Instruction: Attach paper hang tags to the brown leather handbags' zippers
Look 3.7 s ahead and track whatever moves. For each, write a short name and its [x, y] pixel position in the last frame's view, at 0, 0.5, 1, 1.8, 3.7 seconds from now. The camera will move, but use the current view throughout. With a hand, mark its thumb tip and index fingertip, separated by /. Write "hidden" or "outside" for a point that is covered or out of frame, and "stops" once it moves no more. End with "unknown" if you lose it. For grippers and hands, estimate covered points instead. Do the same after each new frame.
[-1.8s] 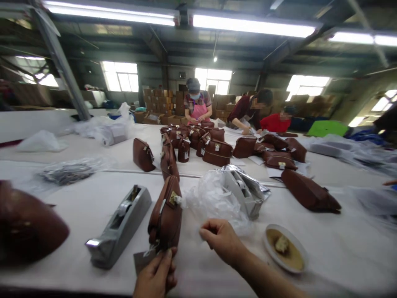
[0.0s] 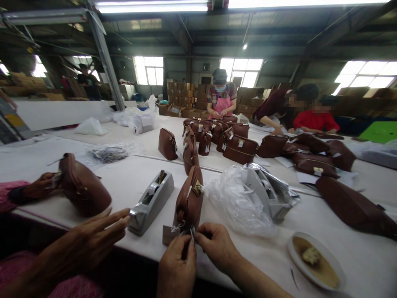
right hand: [195, 235]/[193, 241] [194, 232]/[194, 243] [195, 234]/[195, 244] [192, 237]/[198, 236] [294, 221]/[292, 227]

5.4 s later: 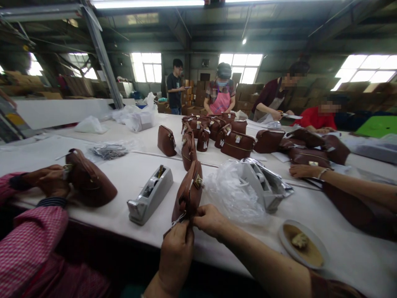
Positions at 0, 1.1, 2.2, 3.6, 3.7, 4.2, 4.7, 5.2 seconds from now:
left hand: [189, 227]/[192, 222] [195, 225]/[195, 229] [190, 225]/[191, 226] [193, 228]/[195, 235] [191, 229]/[194, 236] [193, 227]/[194, 237] [196, 226]/[195, 232] [163, 230]/[161, 229]

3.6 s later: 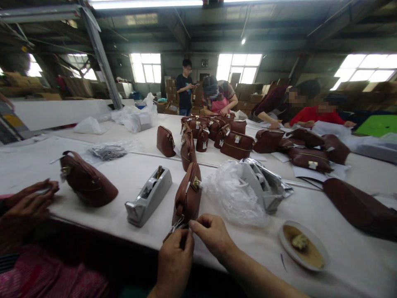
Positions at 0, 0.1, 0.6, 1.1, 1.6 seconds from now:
left hand: [191, 231]/[193, 238] [190, 231]/[192, 239] [192, 229]/[192, 239] [194, 228]/[193, 234] [161, 232]/[158, 232]

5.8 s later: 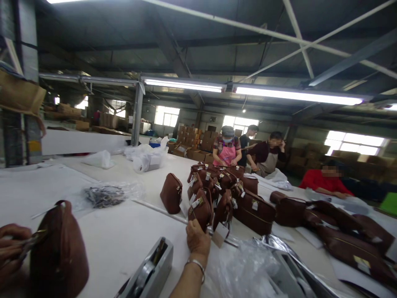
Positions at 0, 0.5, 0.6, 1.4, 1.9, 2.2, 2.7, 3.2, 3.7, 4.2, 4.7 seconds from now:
brown leather handbag: [201, 210] [208, 241] [209, 276] outside outside outside outside outside outside outside outside
left hand: [203, 228]/[200, 222] [201, 252]/[204, 257] [203, 294]/outside outside outside outside outside outside outside outside outside

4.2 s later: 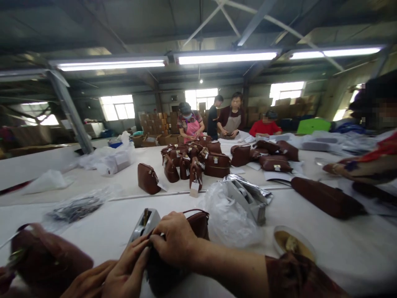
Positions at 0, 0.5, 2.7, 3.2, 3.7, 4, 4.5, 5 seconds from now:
brown leather handbag: [177, 252] [175, 251] hidden hidden [180, 247] [177, 257] [167, 265] [163, 269]
small white paper slip: hidden hidden hidden hidden [199, 208] [155, 232] [148, 240] [145, 243]
right hand: [152, 238]/[150, 238] [156, 231]/[155, 234] [223, 200]/[217, 200] [232, 204]/[230, 207] [203, 208]/[203, 213] [162, 231]/[158, 235] [150, 247]/[145, 253] [151, 245]/[146, 253]

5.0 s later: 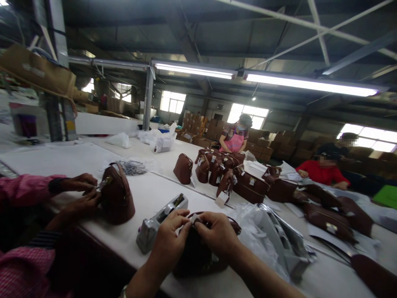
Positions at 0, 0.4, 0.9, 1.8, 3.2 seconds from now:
left hand: [190, 222]/[194, 225] [190, 228]/[195, 228] [195, 233]/[197, 226] [191, 227]/[194, 226] [196, 229]/[198, 234]

